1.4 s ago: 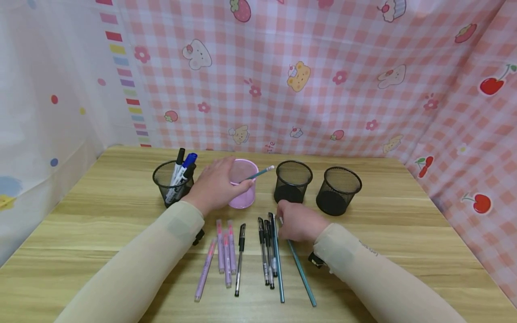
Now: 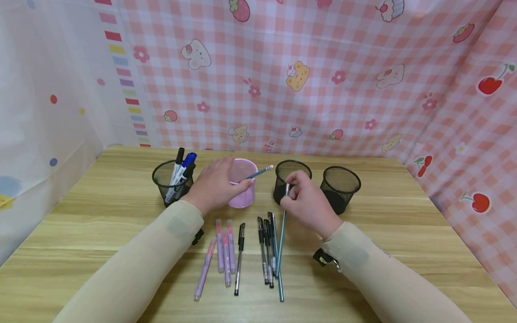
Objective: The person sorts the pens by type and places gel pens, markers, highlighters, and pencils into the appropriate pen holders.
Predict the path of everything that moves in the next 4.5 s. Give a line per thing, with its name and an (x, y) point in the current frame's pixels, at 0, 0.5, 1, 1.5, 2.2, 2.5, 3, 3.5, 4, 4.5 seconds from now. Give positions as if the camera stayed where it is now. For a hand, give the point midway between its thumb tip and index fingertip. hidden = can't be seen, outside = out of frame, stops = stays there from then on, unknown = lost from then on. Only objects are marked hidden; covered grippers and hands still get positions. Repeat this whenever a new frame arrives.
teal pencil with eraser: (282, 231) (278, 219) (282, 195) (292, 172) (288, 163) (279, 163) (266, 165) (258, 167) stops
right hand: (283, 191) (289, 182) (304, 168) (321, 155) (317, 149) (305, 150) (289, 150) (276, 153) (270, 153) (268, 151)

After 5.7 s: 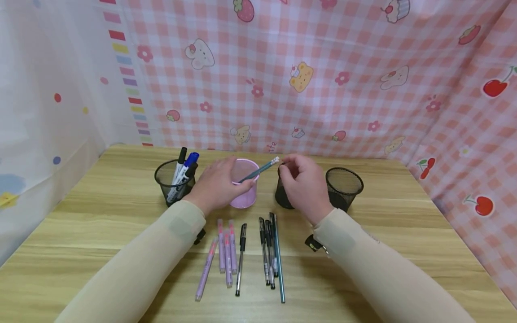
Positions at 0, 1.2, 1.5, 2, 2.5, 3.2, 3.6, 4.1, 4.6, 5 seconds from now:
teal pencil with eraser: (279, 259) (280, 259) (280, 259) (286, 257) (294, 255) (293, 255) (294, 254) (294, 255) (295, 257) (297, 257)
right hand: (277, 165) (272, 223) (272, 223) (274, 222) stops

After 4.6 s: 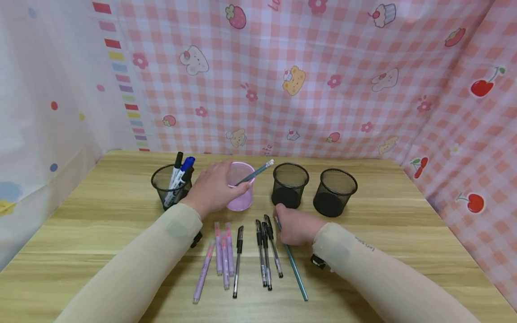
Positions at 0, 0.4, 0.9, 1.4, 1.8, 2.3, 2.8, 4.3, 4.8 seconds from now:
teal pencil with eraser: (292, 257) (293, 258) (291, 248) (289, 243) (282, 230) (278, 215) (280, 198) (289, 163) (279, 165)
right hand: (276, 223) (274, 225) (276, 210) (279, 203) (281, 192) (287, 180) (296, 170) (315, 148) (303, 149)

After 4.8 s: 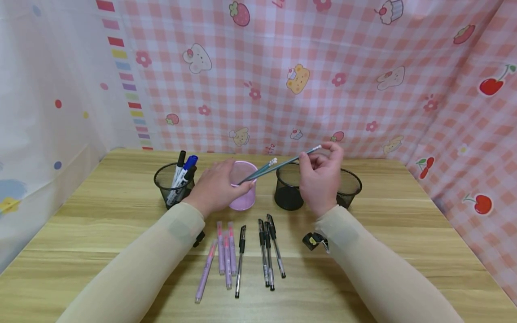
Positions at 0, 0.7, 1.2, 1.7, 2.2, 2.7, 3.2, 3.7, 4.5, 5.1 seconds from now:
teal pencil with eraser: (283, 164) (267, 166) (259, 168) stops
right hand: (307, 149) (286, 152) (275, 155) (270, 150) (267, 149) (266, 148) (266, 149) (268, 150) (276, 146) (283, 152)

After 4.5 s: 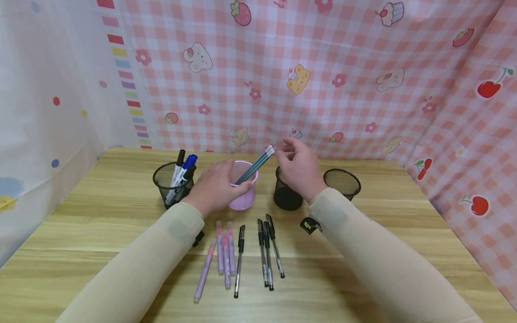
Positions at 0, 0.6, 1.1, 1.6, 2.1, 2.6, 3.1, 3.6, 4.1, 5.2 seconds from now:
purple highlighter with pink cap: (204, 272) (204, 272) (204, 272) (204, 272) (204, 272) (204, 272) (204, 272) (204, 272) (204, 272) (184, 269)
left hand: (244, 170) (245, 170) (245, 171) (245, 170) (244, 170) (245, 166) (232, 191) (217, 231) (214, 246) (207, 240)
right hand: (276, 146) (283, 152) (289, 164) (289, 170) (288, 172) unknown

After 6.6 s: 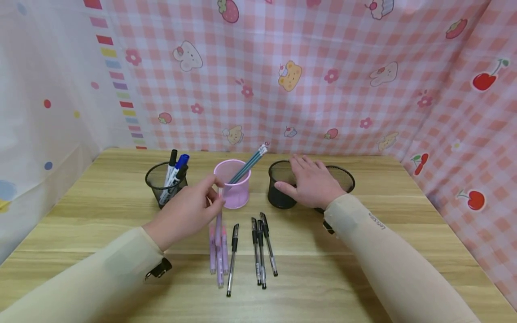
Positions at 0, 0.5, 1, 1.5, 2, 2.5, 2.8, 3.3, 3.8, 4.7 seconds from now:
purple highlighter with pink cap: (219, 218) (233, 202) (243, 188) (248, 173) (255, 168) (260, 167) (264, 171) (270, 175) (273, 176) (277, 177)
left hand: (226, 193) (233, 183) (236, 172) (234, 160) (240, 156) (248, 157) (253, 160) (262, 165) (265, 168) (267, 171)

